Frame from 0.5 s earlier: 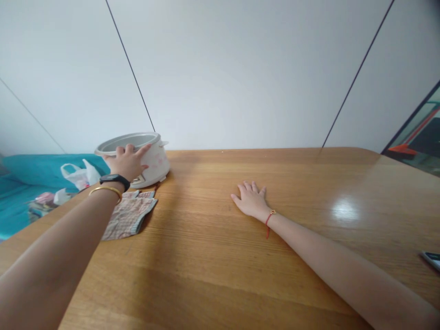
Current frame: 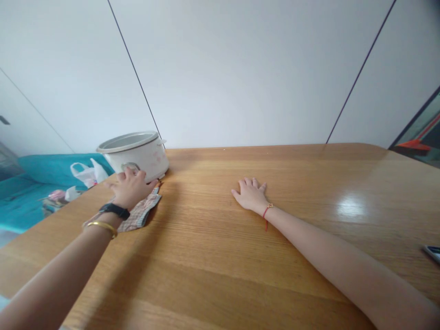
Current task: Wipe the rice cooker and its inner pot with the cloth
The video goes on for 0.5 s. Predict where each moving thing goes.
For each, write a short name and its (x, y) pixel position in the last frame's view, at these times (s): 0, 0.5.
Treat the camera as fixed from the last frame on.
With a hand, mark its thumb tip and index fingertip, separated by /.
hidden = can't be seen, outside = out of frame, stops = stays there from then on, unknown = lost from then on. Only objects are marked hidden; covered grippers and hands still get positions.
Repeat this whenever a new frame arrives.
left hand: (158, 179)/(144, 174) (177, 197)/(171, 195)

